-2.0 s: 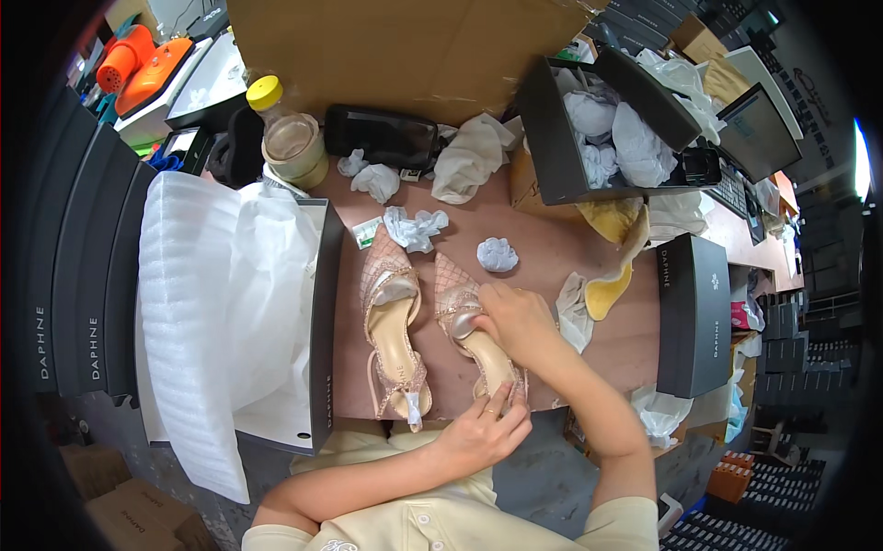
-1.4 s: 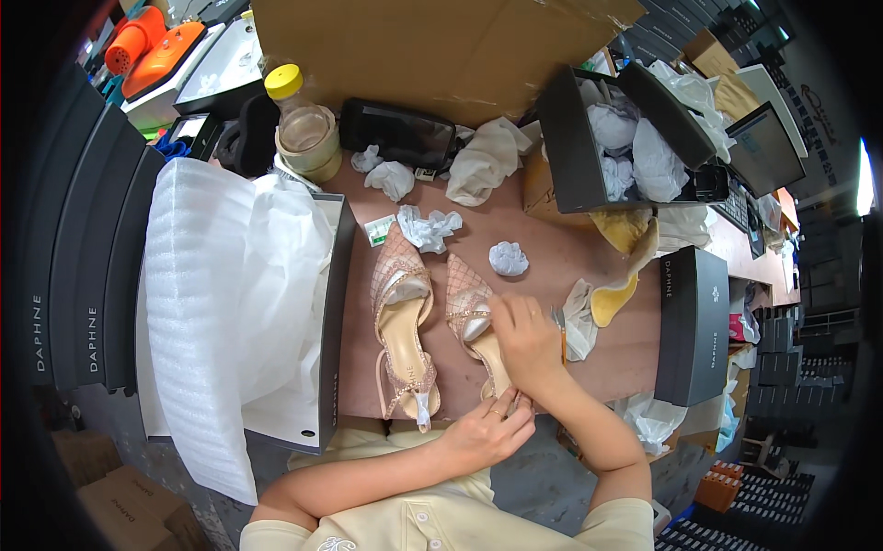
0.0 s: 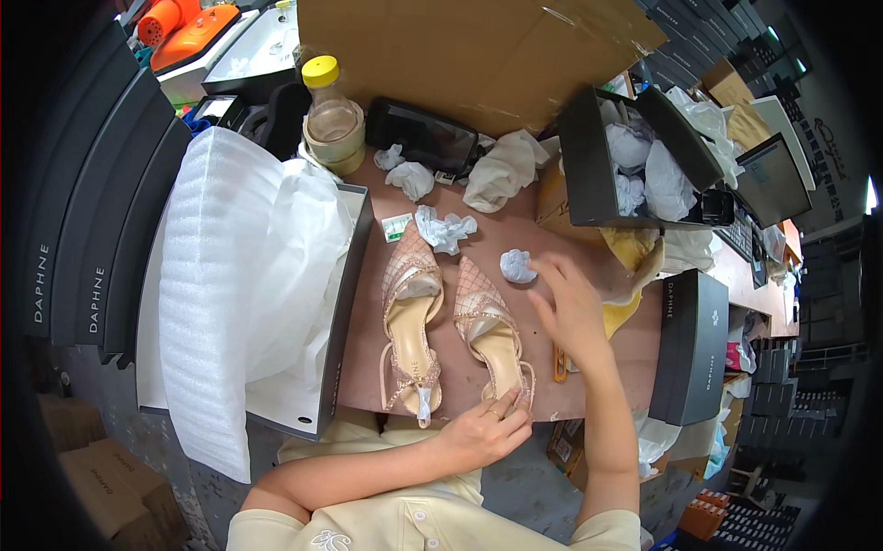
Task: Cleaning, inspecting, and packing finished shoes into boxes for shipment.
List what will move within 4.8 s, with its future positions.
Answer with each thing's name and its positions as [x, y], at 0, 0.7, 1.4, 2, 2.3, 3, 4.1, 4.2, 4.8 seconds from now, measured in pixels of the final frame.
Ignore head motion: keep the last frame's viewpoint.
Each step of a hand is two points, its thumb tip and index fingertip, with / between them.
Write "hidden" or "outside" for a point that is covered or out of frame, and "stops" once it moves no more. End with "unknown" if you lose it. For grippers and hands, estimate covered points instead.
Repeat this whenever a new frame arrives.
pink mesh slingback shoe: [413, 320] [413, 320] [413, 320] [413, 320] [413, 320] [413, 320] [458, 340] [454, 343] [463, 431]
pink mesh slingback shoe: [493, 335] [490, 338] [491, 340] [490, 335] [525, 333] stops
white tissue ball: [517, 266] [491, 338] [486, 332] hidden hidden hidden hidden hidden hidden
white fabric dust bag: [301, 269] [301, 269] [301, 269] [301, 269] [301, 269] [276, 281] [189, 225] [182, 225] [197, 208]
left hand: [513, 429]/[522, 416] [513, 430]/[525, 416] [512, 429]/[523, 412] [513, 432]/[528, 413] [448, 423]/[450, 386] [223, 331]/[204, 296] [112, 265]/[123, 241] [111, 268]/[115, 240] [121, 247]/[119, 223]
right hand: [526, 301]/[526, 272] [496, 337]/[500, 322] [504, 338]/[503, 327] [492, 314]/[504, 294] [535, 425]/[563, 347] [490, 415]/[547, 385] [448, 428]/[472, 416] [449, 423]/[470, 401] [294, 376]/[294, 319]

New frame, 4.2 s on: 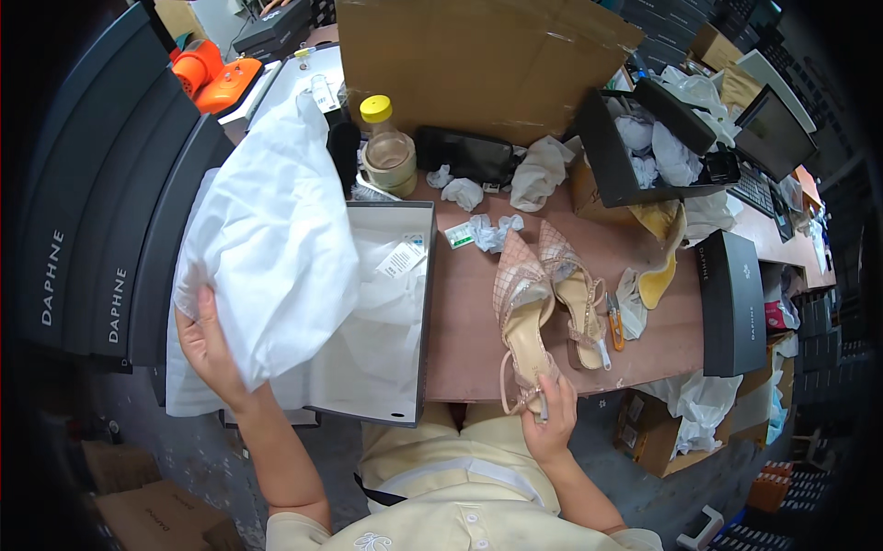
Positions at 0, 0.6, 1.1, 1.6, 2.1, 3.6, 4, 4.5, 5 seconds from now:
pink mesh slingback shoe: [524, 320] [554, 358] [554, 358] [554, 358] [554, 358] [534, 372] [512, 394] [488, 384] [471, 375]
white fabric dust bag: [273, 248] [278, 232] [286, 200] [425, 275] [396, 259] [407, 171] [434, 195] [428, 226] [417, 236]
white fabric dust bag: [375, 310] [375, 310] [427, 281] [594, 231] stops
left hand: [203, 289]/[204, 266] [209, 273]/[204, 252] [211, 214]/[215, 198] [364, 363]/[334, 362] [370, 345]/[338, 228] [313, 133]/[305, 117] [395, 210]/[387, 180] [465, 300]/[475, 269] [430, 340]/[443, 303]
right hand: [525, 404]/[543, 376] [385, 373]/[385, 319] [505, 289]/[499, 267] [543, 261]/[529, 235] [424, 382]/[413, 389] [533, 482]/[557, 451] [531, 498]/[544, 458] [532, 459]/[507, 437] [485, 380]/[472, 323]

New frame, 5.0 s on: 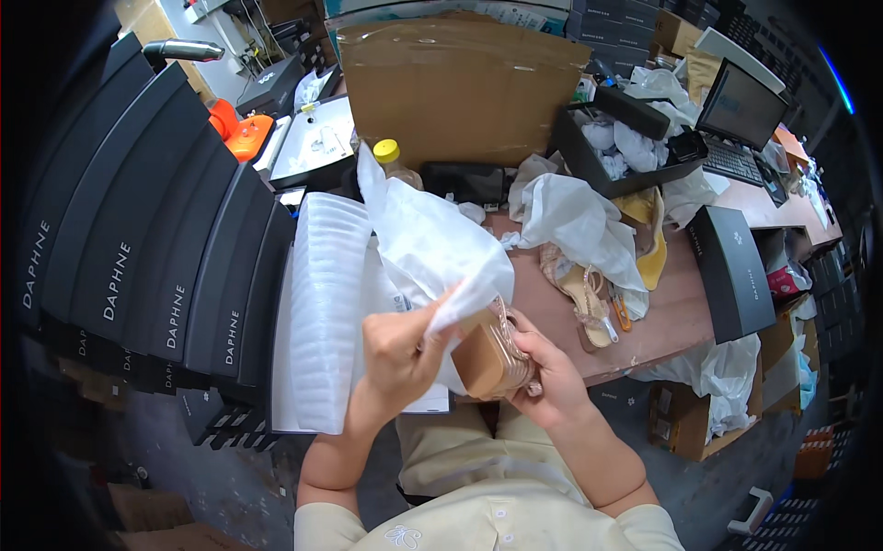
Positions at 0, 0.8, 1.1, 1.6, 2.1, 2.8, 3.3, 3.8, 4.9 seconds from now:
pink mesh slingback shoe: [493, 353] [483, 318] hidden hidden hidden hidden hidden hidden hidden
pink mesh slingback shoe: [579, 292] [579, 292] [579, 292] [579, 292] [579, 292] [579, 292] [579, 292] [579, 292] [621, 360]
white fabric dust bag: [435, 248] [483, 283] [415, 261] [443, 257] [382, 333] hidden hidden hidden hidden
white fabric dust bag: [582, 230] [582, 230] [582, 230] [582, 230] [582, 230] [582, 230] [587, 186] [578, 263] [553, 281]
white ribbed foam sheet: [326, 310] [326, 310] [326, 310] [326, 310] [310, 306] [490, 292] [443, 298] [429, 304] [429, 304]
left hand: [455, 314]/[461, 284] [430, 397]/[432, 364] [397, 304]/[405, 287] [391, 338]/[355, 300] [319, 370]/[314, 351] [444, 362]/[438, 312] [414, 353]/[410, 318] [475, 260]/[486, 210] [569, 235]/[563, 241]
right hand: [503, 345]/[488, 307] [449, 299]/[450, 276] [404, 350]/[403, 306] [430, 285]/[434, 261] [388, 358]/[397, 342] [641, 251]/[636, 234] [613, 146]/[609, 138] [682, 230]/[682, 186] [664, 414]/[638, 383]

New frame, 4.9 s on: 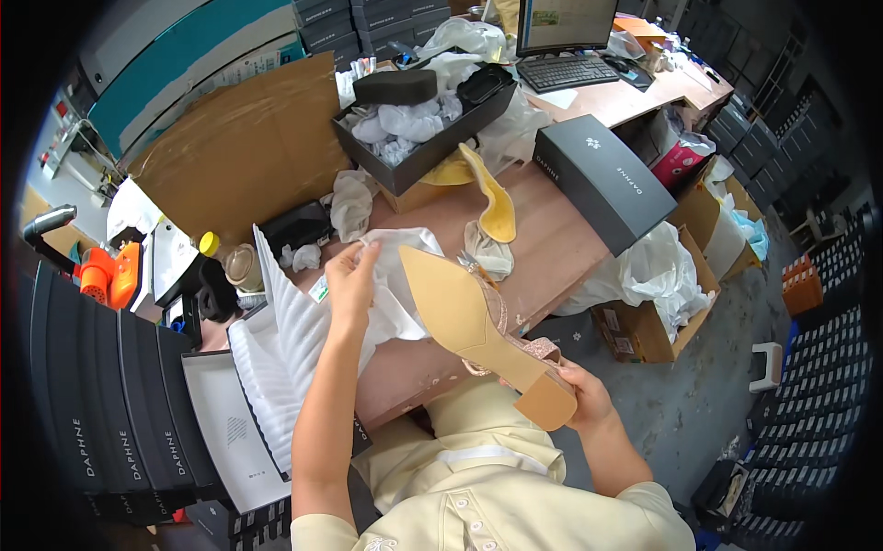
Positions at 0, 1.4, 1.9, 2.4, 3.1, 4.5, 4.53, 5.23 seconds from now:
white fabric dust bag: [393, 287] [455, 306] [436, 349] [534, 295] [335, 281] hidden hidden hidden
white ribbed foam sheet: [279, 351] [279, 351] [279, 351] [279, 351] [296, 379] [293, 384] [295, 383] [295, 365]
left hand: [379, 241]/[382, 246] [457, 370]/[458, 345] [414, 338]/[436, 360] [487, 388]/[460, 316] [374, 357]/[346, 319] [280, 431]/[253, 406] [290, 433]/[263, 408] [317, 430]/[288, 411]
right hand: [559, 369]/[522, 346] [506, 340]/[484, 317] [454, 365]/[464, 265] [509, 331]/[529, 255] [249, 255]/[249, 268] [262, 399]/[248, 360] [260, 397]/[249, 359] [200, 418]/[217, 422]

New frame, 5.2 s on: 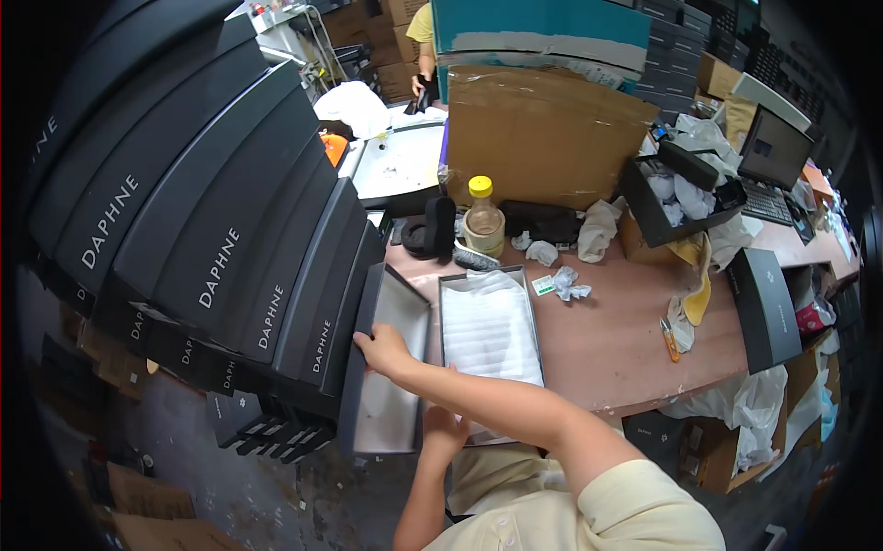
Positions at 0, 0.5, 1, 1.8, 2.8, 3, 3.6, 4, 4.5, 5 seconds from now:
crumpled white tissue paper: [570, 285] [570, 285] [570, 285] [570, 285] [570, 285] [570, 285] [570, 285] [570, 285] [570, 285] [550, 281]
white ribbed foam sheet: [490, 337] [456, 358] hidden hidden hidden hidden hidden hidden hidden hidden
dark gray shoebox base: [491, 355] [459, 363] [475, 371] [665, 350] hidden hidden [765, 293] stops
dark gray shoebox lid with white logo: [386, 361] [525, 360] [479, 363] [672, 339] hidden hidden [791, 278] stops
dark gray shoebox base: hidden hidden hidden hidden [57, 136] [57, 136] hidden [526, 364] [518, 377] [508, 383]
dark gray shoebox lid with white logo: hidden hidden hidden hidden hidden hidden hidden [531, 342] [517, 366] [510, 372]
left hand: [471, 404]/[454, 374] [463, 410]/[427, 368] [442, 379]/[434, 364] [576, 447]/[568, 409] [306, 401]/[252, 389] unknown
right hand: [351, 332]/[362, 346] [564, 326]/[548, 330] [501, 332]/[511, 319] [722, 417]/[705, 399] unknown

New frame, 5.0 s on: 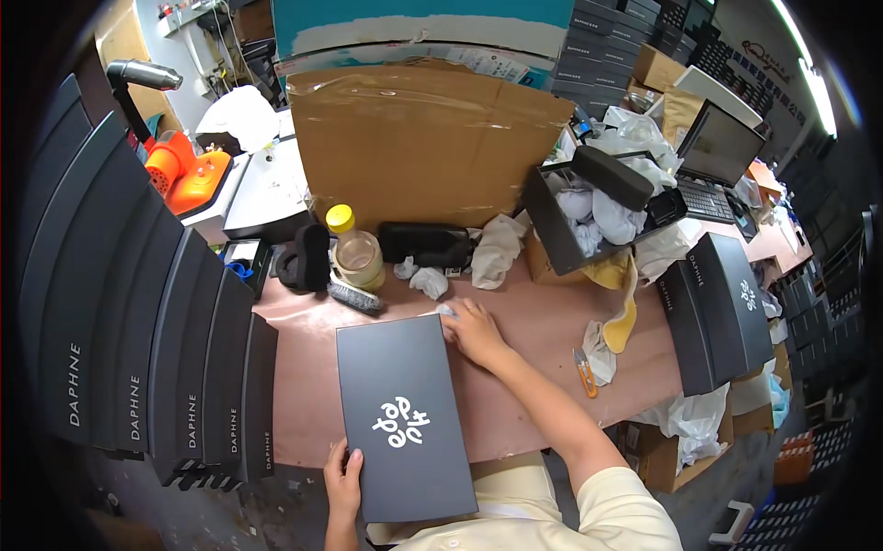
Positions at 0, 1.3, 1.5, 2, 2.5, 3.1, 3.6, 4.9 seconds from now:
crumpled white tissue paper: [446, 311] [511, 280] [511, 280] [511, 280] [511, 280] hidden hidden hidden
dark gray shoebox base: [403, 430] [420, 415] [406, 410] [412, 387] stops
dark gray shoebox lid with white logo: [403, 419] [408, 401] [398, 396] [324, 383] [274, 381] [256, 401] stops
white ribbed foam sheet: hidden hidden hidden [392, 395] [380, 411] [430, 398] [373, 474] [373, 474]
shoe in a white dust bag: hidden hidden hidden hidden hidden [408, 354] [419, 373] [410, 348]
left hand: [359, 451]/[358, 437] [355, 460]/[359, 433] [331, 453]/[347, 429] [286, 446]/[294, 421] [292, 473]/[273, 467] [491, 423]/[499, 380] [434, 415]/[425, 398] [286, 420]/[264, 334]
right hand: [452, 330]/[437, 318] [489, 428]/[476, 427] [476, 406]/[463, 408] [348, 451]/[347, 453] [389, 424]/[378, 382] [535, 367]/[548, 340] [406, 353]/[405, 312] [525, 348]/[508, 326]

